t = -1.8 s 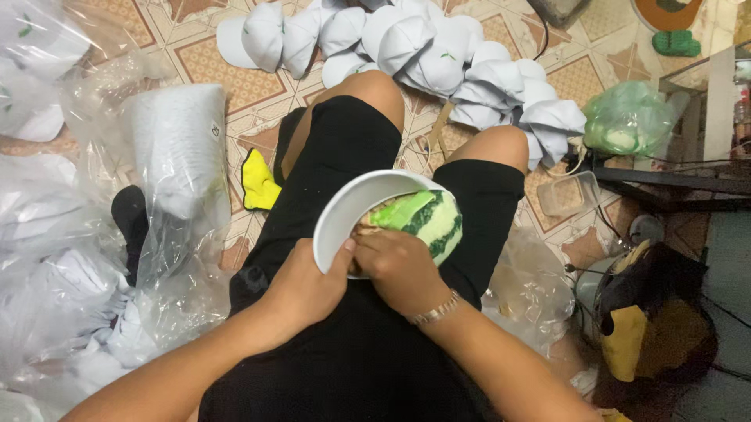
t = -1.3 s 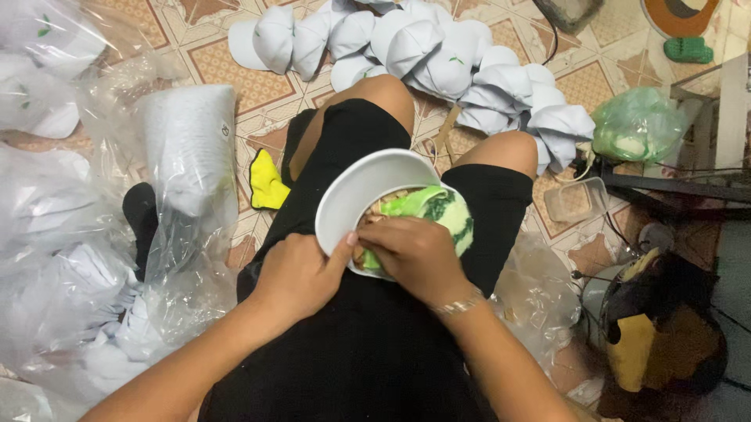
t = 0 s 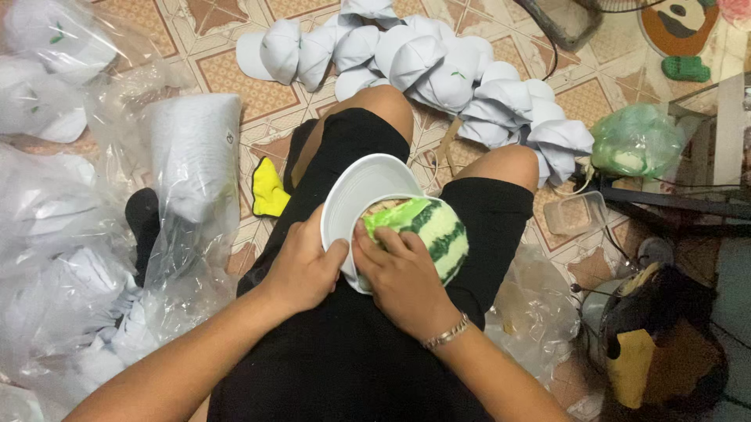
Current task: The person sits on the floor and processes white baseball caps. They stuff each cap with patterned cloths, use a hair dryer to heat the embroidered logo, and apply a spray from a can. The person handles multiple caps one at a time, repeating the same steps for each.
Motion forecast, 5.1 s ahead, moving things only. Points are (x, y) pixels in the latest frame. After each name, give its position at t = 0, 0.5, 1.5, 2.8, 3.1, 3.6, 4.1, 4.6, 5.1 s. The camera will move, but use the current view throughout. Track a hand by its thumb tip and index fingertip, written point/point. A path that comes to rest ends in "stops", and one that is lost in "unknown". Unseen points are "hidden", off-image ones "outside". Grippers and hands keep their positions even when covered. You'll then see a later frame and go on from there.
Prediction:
white cap with green sprout logo: (366, 211) (364, 221) (403, 261) (439, 238) (422, 214) (431, 179) (390, 31) (392, 18) outside
green watermelon-patterned cloth stuffing: (422, 234) (403, 243) hidden hidden hidden hidden hidden hidden hidden
white handheld hair dryer / steamer: hidden hidden hidden hidden hidden hidden (398, 197) (392, 197) (421, 114)
left hand: (344, 237)/(349, 208) (330, 230)/(335, 197) (421, 375)/(434, 359) (334, 258)/(401, 244) (348, 241)/(388, 213) (358, 227)/(395, 183) (369, 75)/(374, 33) (363, 38)/(381, 20) outside
right hand: (370, 272)/(354, 242) (401, 249)/(404, 225) (433, 258)/(459, 209) (472, 223)/(518, 204) (458, 214)/(497, 202) (453, 182)/(519, 157) (411, 182)/(422, 162) (374, 222)/(378, 216) (437, 131)/(435, 130)

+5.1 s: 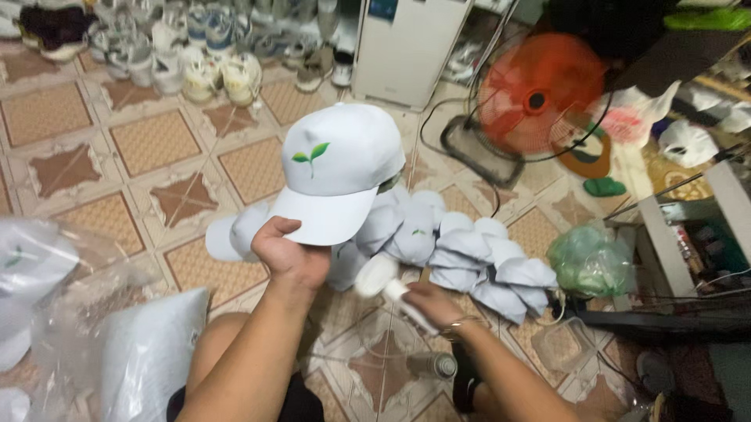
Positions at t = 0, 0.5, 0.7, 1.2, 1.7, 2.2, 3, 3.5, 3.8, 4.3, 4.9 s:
white cap with green sprout logo: (334, 170) (371, 186) (391, 199) (399, 215) (396, 218) (401, 218) (395, 219) (395, 218) (401, 225) stops
white handheld hair dryer / steamer: (387, 285) (559, 238) (528, 243) (512, 254) (505, 255) (526, 247) (508, 249) (509, 249) (535, 236) (532, 244) (517, 251)
left hand: (290, 218)/(306, 181) (317, 225)/(337, 193) (336, 234)/(359, 204) (350, 245)/(371, 213) (347, 248)/(370, 218) (349, 248)/(373, 221) (343, 246)/(367, 218) (345, 247)/(369, 219) (347, 251)/(373, 223) stops
right hand: (406, 296)/(404, 290) (520, 275)/(525, 247) (499, 273)/(501, 265) (484, 284)/(489, 271) (487, 286)/(495, 267) (489, 281)/(494, 274) (480, 283)/(492, 269) (485, 287)/(490, 271) (502, 273)/(503, 264) (509, 281)/(510, 267) (498, 296)/(501, 281)

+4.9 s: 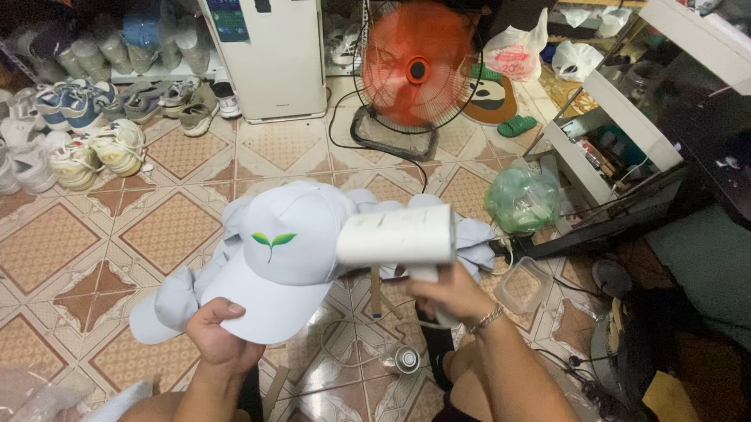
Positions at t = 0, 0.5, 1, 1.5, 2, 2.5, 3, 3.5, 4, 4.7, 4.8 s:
white cap with green sprout logo: (285, 256) (277, 260) (275, 261) (275, 269) (276, 273) (285, 273) (284, 272) (279, 272) (280, 269) (269, 267) (271, 266)
white handheld hair dryer / steamer: (400, 240) (379, 259) (379, 243) (362, 263) (370, 260) (387, 227) (385, 228) (379, 252) (392, 238) (372, 264) (400, 240)
left hand: (231, 307)/(260, 264) (253, 310)/(268, 273) (273, 308)/(283, 290) (273, 313)/(278, 290) (263, 314)/(275, 298) (262, 321)/(275, 306) (257, 327)/(260, 327) (256, 324)/(262, 320) (254, 326)/(264, 317) (254, 316)/(262, 305) (254, 310)/(263, 301)
right hand: (404, 288)/(407, 270) (385, 299)/(388, 263) (368, 289)/(378, 270) (362, 307)/(372, 284) (371, 299)/(380, 276) (384, 276)/(388, 260) (389, 277)/(392, 255) (388, 291)/(389, 273) (394, 289)/(396, 270) (370, 308)/(380, 275) (387, 278)/(397, 265)

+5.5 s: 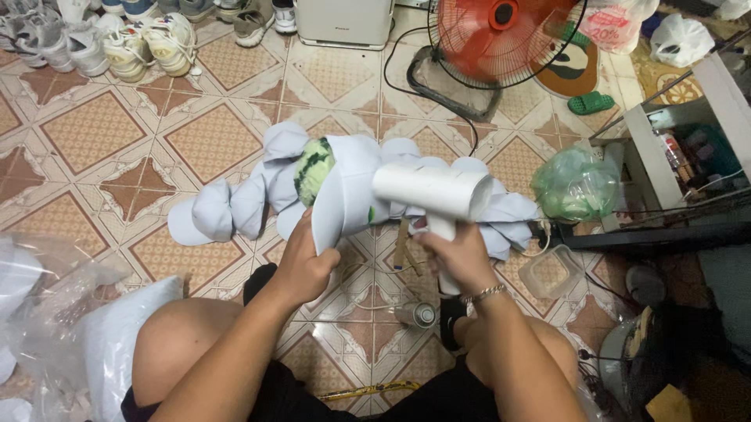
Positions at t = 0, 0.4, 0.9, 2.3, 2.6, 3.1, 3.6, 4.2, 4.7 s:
white cap with green sprout logo: (346, 188) (352, 190) (345, 193) (334, 187) (330, 184) (329, 182) (325, 186) (326, 185) (332, 190)
green watermelon-patterned cloth stuffing: (313, 169) (315, 171) (312, 173) (305, 160) (300, 156) (299, 150) (300, 148) (304, 146) (310, 157)
white handheld hair dryer / steamer: (434, 196) (441, 191) (419, 205) (425, 206) (422, 209) (437, 192) (421, 216) (436, 200) (427, 215)
left hand: (333, 251)/(342, 215) (338, 257)/(347, 216) (339, 255)/(344, 217) (313, 261)/(320, 223) (308, 262)/(318, 232) (303, 259)/(315, 228) (296, 258)/(312, 234) (308, 259)/(302, 264) (301, 261)/(318, 219)
right hand: (417, 238)/(421, 226) (423, 234)/(425, 228) (417, 245)/(420, 227) (426, 246)/(427, 228) (425, 249)/(427, 226) (430, 244)/(432, 233) (432, 255)/(435, 220) (439, 249)/(437, 218) (433, 252)/(437, 216)

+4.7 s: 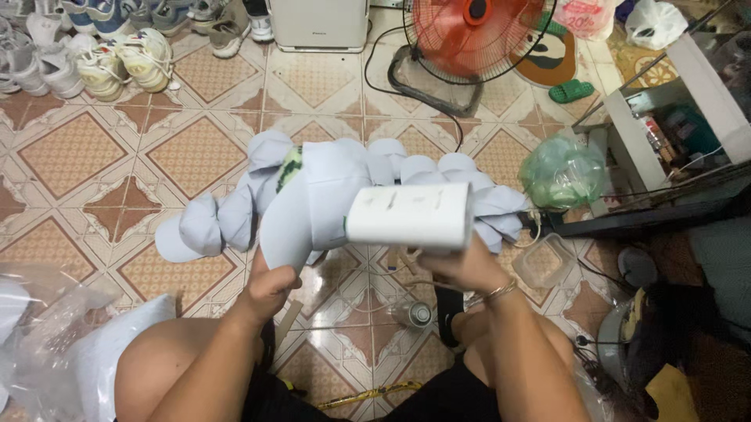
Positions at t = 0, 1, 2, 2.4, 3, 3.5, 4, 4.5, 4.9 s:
white cap with green sprout logo: (315, 199) (324, 209) (312, 198) (312, 200) (310, 200) (310, 204) (307, 206) (297, 196) (294, 189)
green watermelon-patterned cloth stuffing: (290, 168) (293, 187) (287, 164) (286, 170) (288, 161) hidden hidden hidden hidden
white handheld hair dryer / steamer: (412, 218) (403, 218) (413, 212) (408, 220) (414, 212) (459, 182) (402, 202) (399, 194) (388, 199)
left hand: (287, 273)/(303, 230) (313, 280)/(322, 222) (287, 274)/(301, 241) (289, 274)/(303, 248) (284, 272)/(302, 242) (279, 240)/(289, 207) (298, 251)/(306, 216) (299, 252)/(305, 214) (291, 244)/(301, 209)
right hand: (420, 255)/(422, 218) (415, 254)/(415, 232) (421, 252)/(422, 223) (419, 258)/(419, 223) (418, 254)/(417, 231) (438, 223)/(444, 212) (399, 245)/(403, 225) (383, 239)/(387, 231) (372, 245)/(380, 238)

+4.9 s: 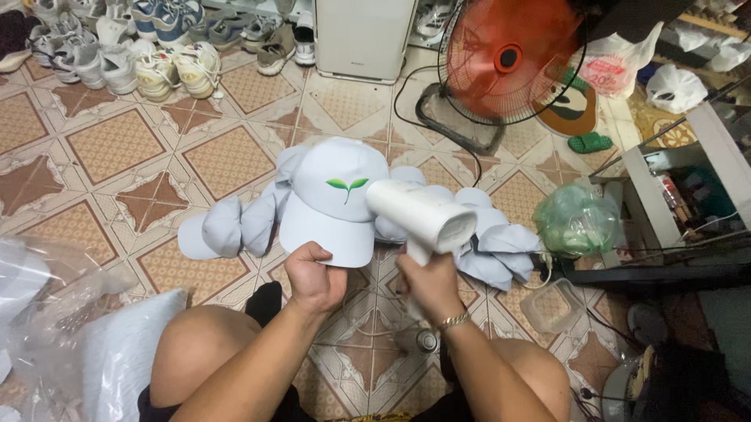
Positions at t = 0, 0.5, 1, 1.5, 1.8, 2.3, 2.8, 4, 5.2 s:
white cap with green sprout logo: (334, 199) (334, 198) (332, 222) (330, 235) (333, 238) (331, 237) (339, 221) (347, 209) (341, 206)
white handheld hair dryer / steamer: (420, 219) (473, 206) (466, 210) (457, 219) (449, 218) (444, 222) (443, 223) (424, 237) (431, 229)
left hand: (325, 249)/(337, 219) (312, 241)/(319, 209) (316, 248)/(314, 227) (322, 249)/(317, 234) (325, 251)/(319, 235) (326, 251)/(321, 236) (323, 250)/(327, 230) (330, 254)/(339, 222) (329, 255)/(339, 221)
right hand: (400, 260)/(408, 255) (441, 238)/(448, 240) (449, 243)/(457, 235) (451, 249)/(457, 261) (451, 248)/(443, 251) (458, 262)/(449, 241) (428, 252)/(436, 247) (409, 268)/(419, 243) (402, 263)/(414, 268)

